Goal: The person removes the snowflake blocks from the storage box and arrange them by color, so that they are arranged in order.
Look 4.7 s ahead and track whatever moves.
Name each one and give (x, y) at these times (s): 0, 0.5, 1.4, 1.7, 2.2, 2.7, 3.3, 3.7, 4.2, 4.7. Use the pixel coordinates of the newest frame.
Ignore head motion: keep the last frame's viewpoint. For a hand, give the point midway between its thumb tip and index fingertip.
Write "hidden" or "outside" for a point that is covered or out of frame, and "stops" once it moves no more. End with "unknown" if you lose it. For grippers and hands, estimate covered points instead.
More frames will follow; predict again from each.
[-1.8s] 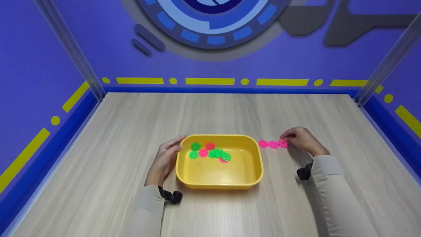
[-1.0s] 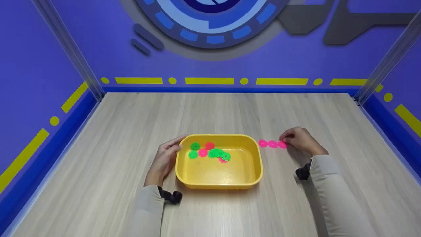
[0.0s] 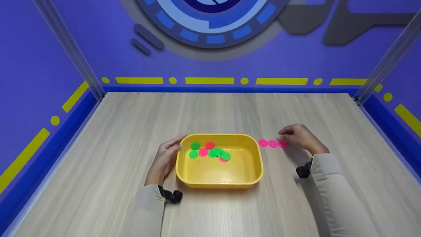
green snowflake block: (226, 156) (226, 156) (226, 156) (226, 156) (226, 156) (226, 156) (226, 157) (229, 158) (233, 160) (234, 161)
right hand: (282, 138) (277, 134) (254, 134) (246, 138) (234, 144) (228, 152) (226, 156) (226, 158) (228, 159) (226, 161)

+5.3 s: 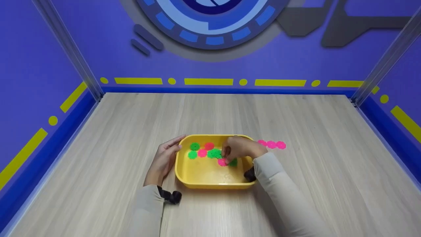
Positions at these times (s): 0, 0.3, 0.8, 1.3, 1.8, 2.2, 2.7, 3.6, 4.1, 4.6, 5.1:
pink snowflake block: (222, 162) (222, 161) (222, 162) (222, 164) (223, 162) (224, 158) (226, 152) (242, 142) (252, 138) (263, 137) (275, 140)
right hand: (227, 162) (228, 163) (226, 165) (226, 164) (227, 161) (226, 157) (229, 151) (244, 141) (255, 138) (267, 137) (278, 139)

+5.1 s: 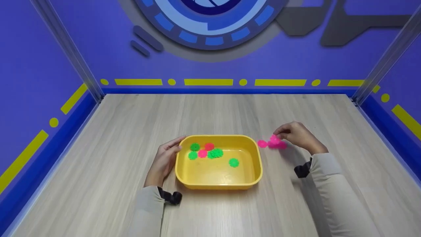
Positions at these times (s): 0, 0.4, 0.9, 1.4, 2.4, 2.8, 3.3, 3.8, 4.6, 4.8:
pink snowflake block: (275, 140) (281, 141) (288, 142) (292, 143) stops
right hand: (278, 139) (286, 140) (292, 141) (295, 142) (293, 143) (293, 141) (287, 137) (278, 132) (257, 130) (247, 131)

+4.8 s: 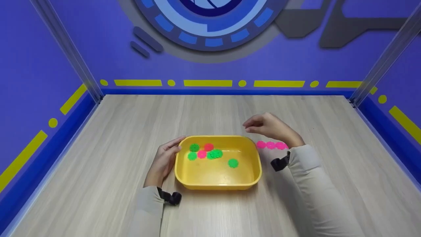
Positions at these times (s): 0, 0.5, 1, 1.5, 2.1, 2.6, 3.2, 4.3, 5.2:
pink snowflake block: (202, 155) (202, 155) (202, 155) (202, 155) (201, 155) (201, 156) (200, 158) (199, 162) (201, 165)
right hand: (247, 132) (223, 142) (211, 151) (207, 154) (204, 158) (204, 158) (204, 159) (202, 164) (205, 164)

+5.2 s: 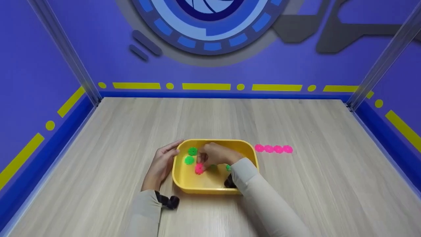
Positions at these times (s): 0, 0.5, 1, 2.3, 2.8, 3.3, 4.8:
pink snowflake block: (199, 169) (201, 167) (204, 166) (222, 149) (234, 144) (246, 139) (288, 144)
right hand: (203, 168) (205, 166) (207, 165) (224, 149) (236, 144) (249, 140) (291, 143)

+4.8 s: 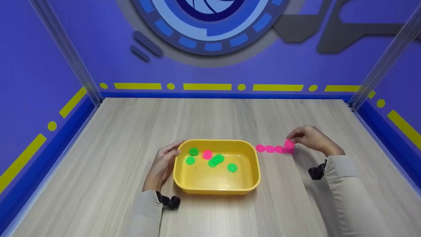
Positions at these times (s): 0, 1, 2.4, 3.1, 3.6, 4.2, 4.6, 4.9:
pink snowflake block: (289, 144) (299, 148) stops
right hand: (292, 143) (301, 148) (300, 147) (290, 142) (270, 138) (250, 138) (237, 142) (227, 145)

